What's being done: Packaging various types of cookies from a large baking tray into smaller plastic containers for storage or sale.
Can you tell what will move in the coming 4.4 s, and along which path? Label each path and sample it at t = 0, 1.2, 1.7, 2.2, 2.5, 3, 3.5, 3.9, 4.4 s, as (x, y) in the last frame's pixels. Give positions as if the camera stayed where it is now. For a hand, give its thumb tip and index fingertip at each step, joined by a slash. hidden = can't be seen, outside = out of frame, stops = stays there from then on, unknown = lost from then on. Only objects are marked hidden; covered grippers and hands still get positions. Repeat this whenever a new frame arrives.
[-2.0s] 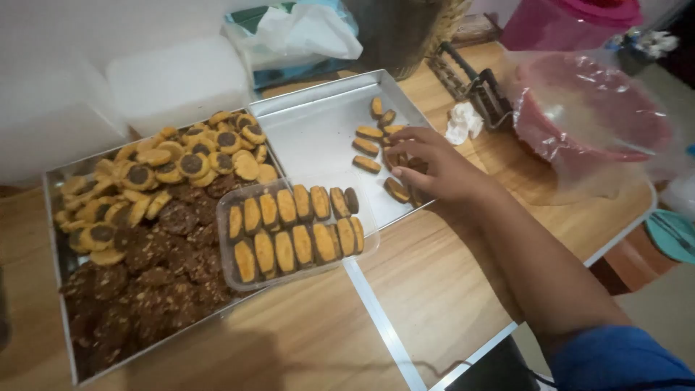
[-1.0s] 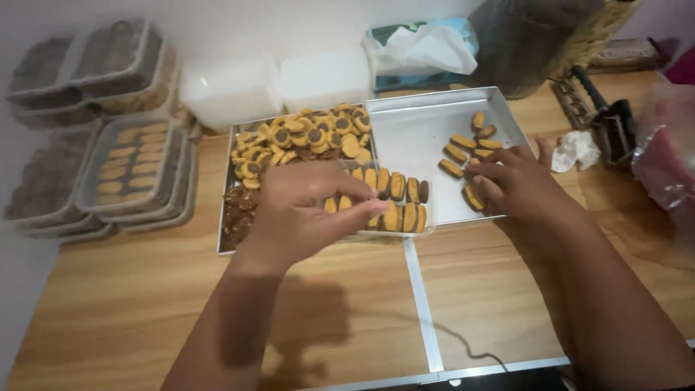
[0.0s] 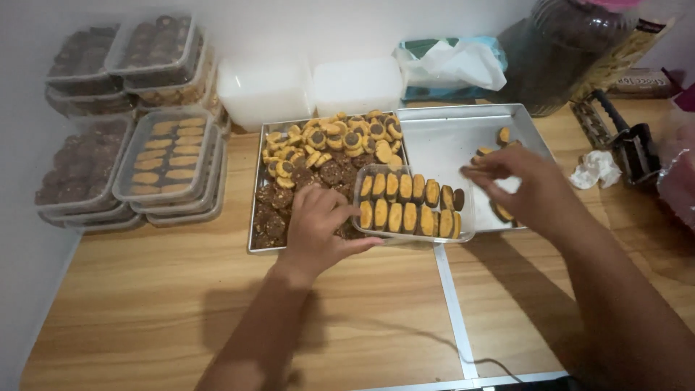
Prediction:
oblong chocolate-edged yellow cookie: hidden (503, 206) (498, 171) (453, 207) (452, 207) (483, 175) hidden hidden hidden
oblong chocolate-edged yellow cookie: hidden hidden hidden hidden hidden hidden hidden (503, 169) (471, 171)
left hand: (382, 243)/(359, 215) (396, 242)/(361, 232) stops
right hand: (485, 184)/(480, 167) (503, 197)/(507, 188) (494, 183)/(496, 165) (450, 212)/(449, 195) (452, 207)/(452, 192) (484, 177)/(484, 171) (514, 180)/(515, 166) (494, 180)/(500, 174) (480, 186)/(477, 170)

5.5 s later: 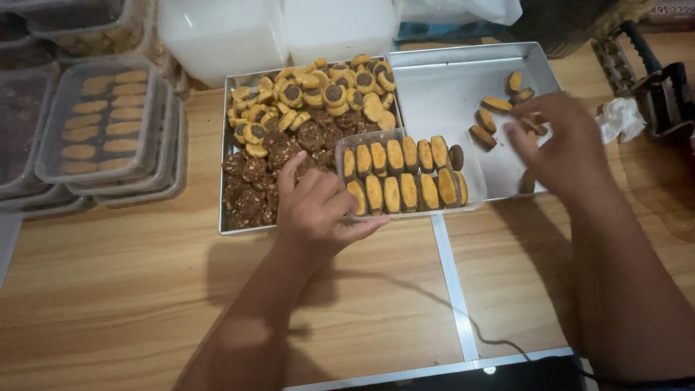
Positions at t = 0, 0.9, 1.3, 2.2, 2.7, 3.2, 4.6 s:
clear plastic lid: (339, 18) (339, 18) (339, 18) (339, 18) (334, 16) (336, 19) (402, 171)
oblong chocolate-edged yellow cookie: (529, 122) (502, 134) (504, 152) hidden hidden hidden (501, 153)
left hand: (388, 218)/(348, 210) (391, 217)/(348, 211) (391, 219)/(351, 210) (394, 226)/(351, 215) (398, 228)/(352, 215) (399, 234)/(356, 213) (372, 230)/(343, 175)
right hand: (508, 132)/(510, 117) (502, 133)/(509, 128) (502, 142)/(501, 137) (400, 55)/(400, 38) (387, 42)/(389, 33) (385, 35)/(391, 36) (471, 234)/(469, 197)

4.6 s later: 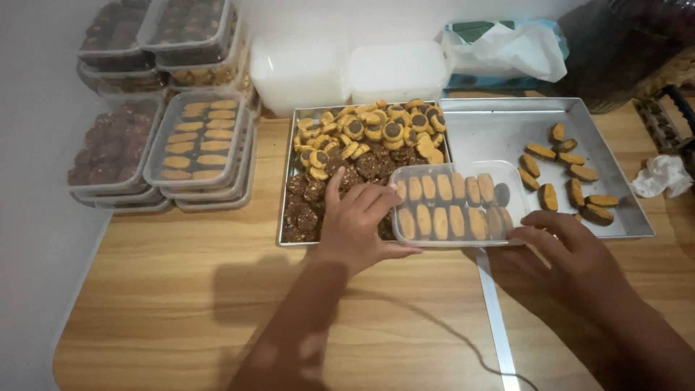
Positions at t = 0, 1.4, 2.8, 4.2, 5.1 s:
clear plastic container filled with oblong cookies: (456, 206) (479, 228) (489, 303) (309, 134) (106, 129)
clear plastic lid: (457, 202) (483, 224) (494, 300) (307, 130) (104, 122)
left hand: (423, 254)/(400, 202) (412, 214)/(417, 207) (434, 242)/(436, 227) (285, 161)/(284, 161) (73, 207)/(85, 140)
right hand: (515, 270)/(516, 233) (535, 281)/(562, 275) (551, 296)/(554, 265) (551, 236)/(577, 183) (536, 240)/(547, 209)

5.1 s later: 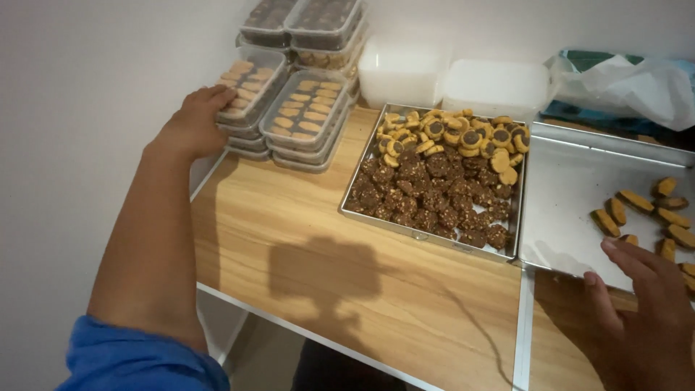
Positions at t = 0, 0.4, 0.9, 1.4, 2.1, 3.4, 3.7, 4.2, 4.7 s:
clear plastic container, mostly empty: (403, 71) (403, 71) (403, 71) (406, 69) (431, 60) (526, 243) (530, 242) stops
oblong chocolate-edged yellow cookie: (605, 224) (605, 224) (605, 224) (605, 224) (605, 224) (605, 224) (605, 224) (604, 220) (636, 214)
left hand: (211, 136)/(232, 91) (290, 82)/(275, 50) (382, 89)/(395, 82) (373, 82)/(378, 83) (423, 47)/(437, 39) (473, 280)/(491, 201) stops
right hand: (591, 274)/(611, 244) (570, 278)/(582, 248) (544, 293)/(542, 265) (549, 283)/(545, 265) (543, 278)/(546, 258) (677, 246)/(659, 243) (623, 231)/(618, 215) (601, 234)/(603, 218) (635, 229)/(642, 205)

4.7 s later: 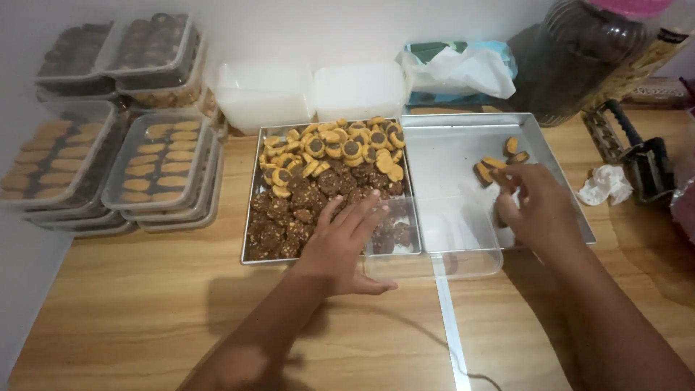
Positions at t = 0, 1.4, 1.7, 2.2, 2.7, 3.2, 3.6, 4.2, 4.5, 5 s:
clear plastic container, mostly empty: (432, 237) (441, 249) (442, 249) (444, 250) (444, 250) (447, 248) (446, 247) (444, 240) stops
oblong chocolate-edged yellow cookie: (502, 179) (406, 240) (404, 241) (393, 243) (399, 238) (400, 230) (392, 231) (389, 224) stops
oblong chocolate-edged yellow cookie: (503, 208) (503, 208) (503, 208) (503, 208) (503, 208) (503, 208) (503, 208) (503, 208) (506, 210) (509, 186)
left hand: (394, 288)/(387, 209) (404, 302)/(401, 226) (406, 302)/(400, 230) (405, 302)/(400, 229) (410, 303)/(397, 240) (405, 296)/(397, 235) (408, 295)/(398, 232) (407, 295)/(398, 227) (408, 293)/(400, 228) (405, 294)/(400, 235)
right hand: (505, 194)/(503, 172) (429, 300)/(408, 263) (428, 310)/(410, 260) (422, 313)/(406, 259) (417, 302)/(410, 255) (418, 301)/(411, 253) (414, 319)/(400, 275) (500, 207)/(489, 192) (506, 226)/(499, 199) (506, 203)/(525, 178)

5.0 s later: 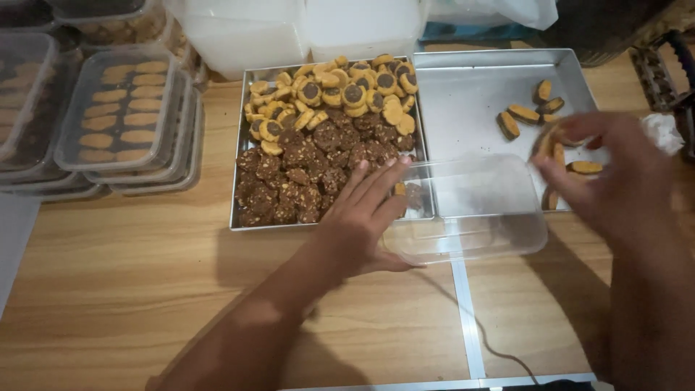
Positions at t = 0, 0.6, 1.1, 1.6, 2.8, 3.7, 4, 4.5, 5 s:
clear plastic container, mostly empty: (464, 210) (474, 222) (473, 223) (472, 220) (474, 215) (473, 213) stops
oblong chocolate-edged yellow cookie: (544, 143) (426, 243) (415, 242) stops
oblong chocolate-edged yellow cookie: (551, 199) (551, 199) (551, 199) (551, 199) (532, 187) (443, 235) (428, 234) stops
left hand: (415, 269)/(412, 202) (420, 275)/(413, 214) (423, 276)/(414, 210) (420, 274)/(415, 204) (425, 268)/(420, 214) (431, 264)/(420, 211) (429, 267)/(420, 212) (429, 267)/(422, 204) (425, 267)/(422, 202)
right hand: (540, 164)/(569, 133) (438, 281)/(423, 242) (433, 297)/(419, 260) (446, 288)/(424, 252) (535, 180)/(544, 166) (463, 258)/(438, 242) (450, 275)/(425, 247) (599, 152)/(601, 160) (565, 190)/(566, 183)

